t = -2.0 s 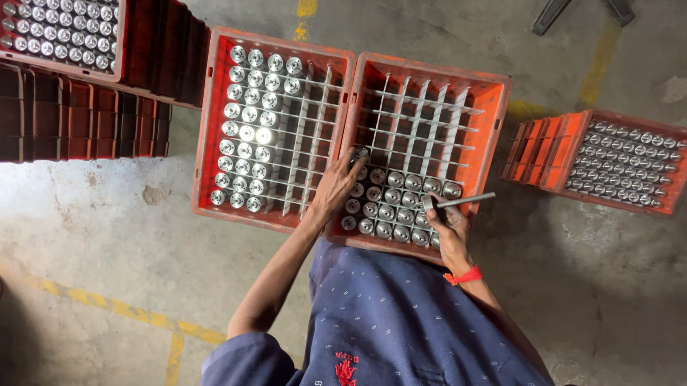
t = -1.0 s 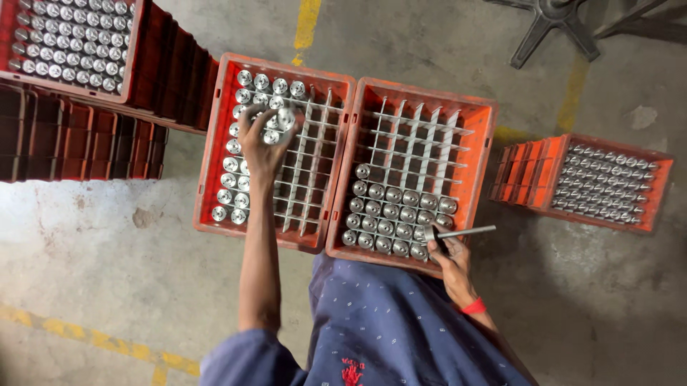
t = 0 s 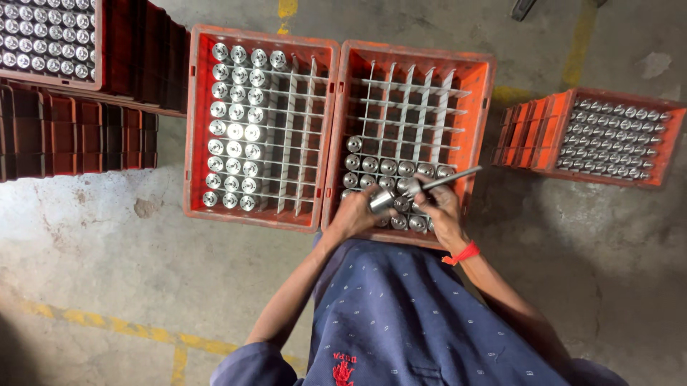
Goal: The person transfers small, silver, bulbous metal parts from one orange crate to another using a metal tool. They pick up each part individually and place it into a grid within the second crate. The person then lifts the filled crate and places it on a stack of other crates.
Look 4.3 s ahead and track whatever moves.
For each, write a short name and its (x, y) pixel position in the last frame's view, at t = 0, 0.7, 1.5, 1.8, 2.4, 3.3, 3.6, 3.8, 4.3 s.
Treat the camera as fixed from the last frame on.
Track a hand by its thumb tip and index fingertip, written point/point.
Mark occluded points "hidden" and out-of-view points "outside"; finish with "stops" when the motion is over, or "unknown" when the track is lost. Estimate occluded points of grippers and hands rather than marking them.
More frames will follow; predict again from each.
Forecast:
metal gauge tool with long rod handle: (438, 182) (452, 197) (440, 192) (432, 204) (473, 192) (454, 190) (448, 195) (435, 190) (436, 208)
silver bulbous metal part: (381, 202) (380, 151) stops
silver bulbous metal part: (277, 59) (277, 59) (357, 171) (390, 220) (398, 160) stops
silver bulbous metal part: (249, 186) (249, 186) (249, 186) (249, 186) (249, 186) (252, 180) (249, 183) (358, 202) (398, 235)
left hand: (394, 213)/(381, 192) (292, 81)/(278, 55) (374, 177)/(369, 173) (392, 226)/(386, 210) (375, 176)/(395, 147) (269, 178)/(249, 174) (281, 180)/(275, 161) (370, 198)/(364, 184) (408, 244)/(401, 219)
right hand: (414, 198)/(415, 177) (425, 207)/(428, 189) (413, 208)/(414, 187) (402, 224)/(406, 196) (444, 201)/(447, 181) (432, 206)/(432, 187) (425, 213)/(423, 192) (408, 210)/(410, 185) (414, 227)/(413, 203)

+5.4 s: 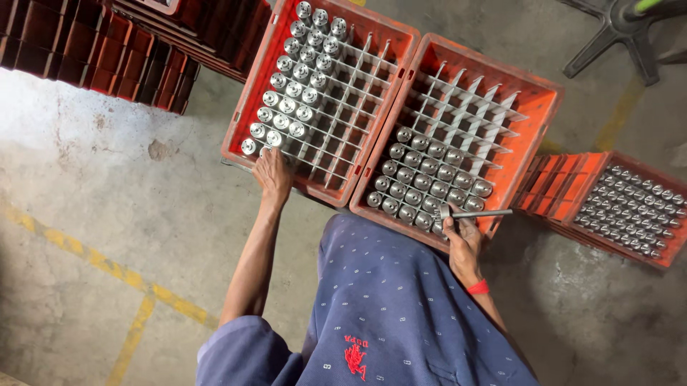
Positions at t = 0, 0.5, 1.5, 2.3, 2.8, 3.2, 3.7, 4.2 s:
metal gauge tool with long rod handle: (472, 214) (451, 207) (519, 213) (485, 206) (468, 221) (459, 208) (501, 216) (514, 228)
silver bulbous metal part: (268, 154) (303, 138) (466, 178) (473, 170) stops
silver bulbous metal part: (274, 138) (274, 138) (274, 138) (274, 139) (294, 145) (420, 213) (443, 206) (491, 179)
left hand: (291, 158)/(278, 148) (330, 141)/(321, 143) (427, 184)/(463, 169) (270, 142)/(266, 127) (271, 142)/(291, 127) (414, 226)/(411, 212) (430, 218)/(437, 190) (433, 195)/(454, 184)
right hand: (445, 222)/(449, 206) (425, 218)/(429, 200) (487, 210)/(495, 196) (456, 213)/(462, 194) (442, 228)/(446, 211) (431, 219)/(438, 195) (473, 216)/(477, 201) (488, 224)/(491, 209)

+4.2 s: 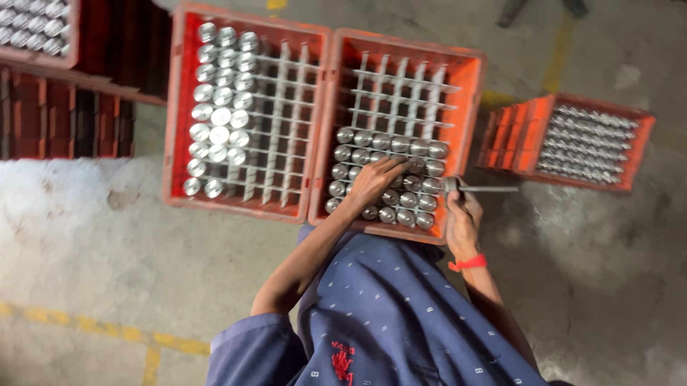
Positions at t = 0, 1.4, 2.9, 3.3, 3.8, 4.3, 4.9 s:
metal gauge tool with long rod handle: (476, 189) (418, 184) (438, 186) (429, 189) (418, 197) (463, 180) (458, 193)
silver bulbous metal part: (214, 189) (377, 199) (348, 118) stops
silver bulbous metal part: (196, 167) (196, 167) (201, 165) (234, 165) (381, 212) (377, 171) (366, 122)
left hand: (394, 176)/(410, 162) (376, 207)/(375, 188) (219, 158)/(200, 150) (270, 153)/(259, 154) (387, 225)/(385, 206) (381, 187)/(368, 161) (292, 158)/(293, 141)
right hand: (450, 192)/(451, 176) (391, 199)/(396, 174) (416, 202)/(417, 182) (406, 204)/(406, 184) (394, 215)/(396, 187) (435, 186)/(436, 169) (433, 200)/(434, 183)

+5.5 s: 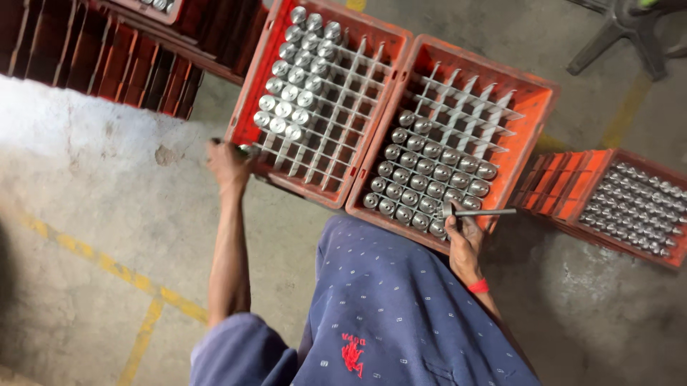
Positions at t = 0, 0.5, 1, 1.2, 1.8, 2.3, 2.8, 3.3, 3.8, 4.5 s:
metal gauge tool with long rod handle: (473, 212) (452, 201) (448, 214) (479, 209) (475, 214) (473, 207) (455, 202) (446, 206) (510, 206) (489, 216)
silver bulbous metal part: (247, 151) (368, 172) (415, 223) (418, 196) (443, 138) stops
silver bulbous metal part: (293, 132) (293, 132) (293, 132) (293, 132) (293, 132) (291, 135) (372, 163) (413, 209) (456, 151) (469, 147)
left hand: (253, 150)/(235, 144) (366, 175)/(366, 167) (415, 244)/(407, 229) (418, 212)/(414, 182) (385, 154)/(394, 145) (303, 143)/(286, 125) (391, 169)/(381, 165) (407, 220)/(411, 200) (414, 163)/(454, 141) (287, 133)/(272, 116)
right hand: (447, 219)/(451, 203) (423, 211)/(429, 191) (423, 232)/(425, 207) (450, 212)/(454, 195) (449, 219)/(454, 204) (447, 216)/(450, 199) (426, 212)/(433, 193) (419, 219)/(429, 194) (482, 207)/(486, 192) (461, 222)/(466, 205)

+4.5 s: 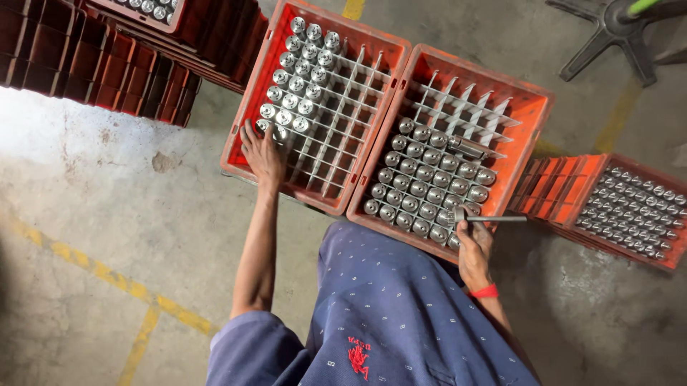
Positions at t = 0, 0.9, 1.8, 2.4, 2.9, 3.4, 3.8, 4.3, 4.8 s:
metal gauge tool with long rod handle: (485, 219) (457, 212) (475, 218) (478, 228) (480, 222) (490, 234) (475, 221) (453, 210) (462, 230)
silver bulbous metal part: (278, 133) (418, 218) (404, 115) (416, 116) stops
silver bulbous metal part: (262, 125) (262, 125) (262, 125) (262, 125) (262, 125) (262, 125) (263, 131) (390, 204) (420, 233)
left hand: (285, 138)/(270, 122) (416, 234)/(413, 219) (372, 131)/(399, 111) (474, 155)/(507, 138) (489, 181)/(501, 152) (329, 143)/(332, 121) (272, 133)/(255, 121) (394, 212)/(393, 197) (417, 250)/(418, 230)
right hand: (458, 224)/(463, 208) (428, 222)/(434, 199) (451, 221)/(454, 207) (451, 231)/(455, 215) (453, 225)/(457, 211) (464, 236)/(468, 221) (450, 231)/(454, 214) (424, 225)/(431, 201) (432, 241)/(439, 215)

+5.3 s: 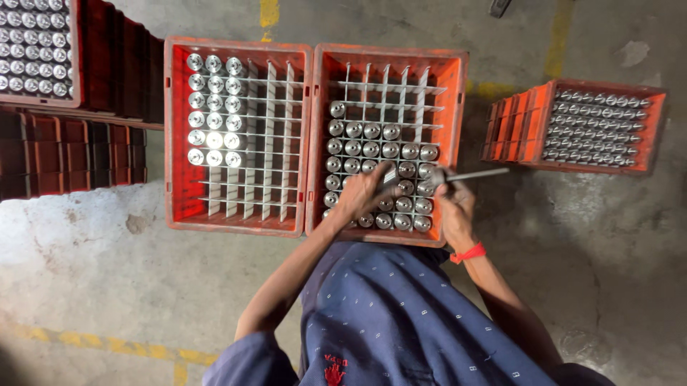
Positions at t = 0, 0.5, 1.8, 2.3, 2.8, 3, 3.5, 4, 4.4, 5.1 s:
metal gauge tool with long rod handle: (465, 176) (457, 187) (421, 189) (473, 180) (471, 194) (465, 195) (467, 197) (465, 191) (450, 189) (413, 196)
silver bulbous metal part: (388, 177) (405, 135) (407, 134) (407, 134) (407, 134) (414, 131) stops
silver bulbous metal part: (233, 159) (233, 159) (381, 209) (404, 175) (441, 140) (442, 138) (452, 130) (435, 128) stops
silver bulbous metal part: (215, 158) (215, 158) (215, 158) (215, 158) (215, 158) (215, 158) (215, 158) (215, 158) (212, 153) (379, 216)
left hand: (400, 192)/(390, 161) (385, 166)/(399, 144) (391, 221)/(387, 203) (409, 192)/(399, 162) (417, 151)/(437, 124) (410, 143)/(403, 122) (458, 144)/(461, 104) (253, 151)/(248, 123) (237, 147)/(210, 142) (393, 228)/(389, 213)
right hand: (434, 188)/(437, 166) (431, 196)/(433, 178) (396, 209)/(397, 184) (443, 186)/(445, 168) (445, 200)/(447, 184) (439, 201)/(440, 184) (441, 204)/(442, 185) (440, 201)/(442, 182) (425, 203)/(427, 183) (392, 218)/(392, 189)

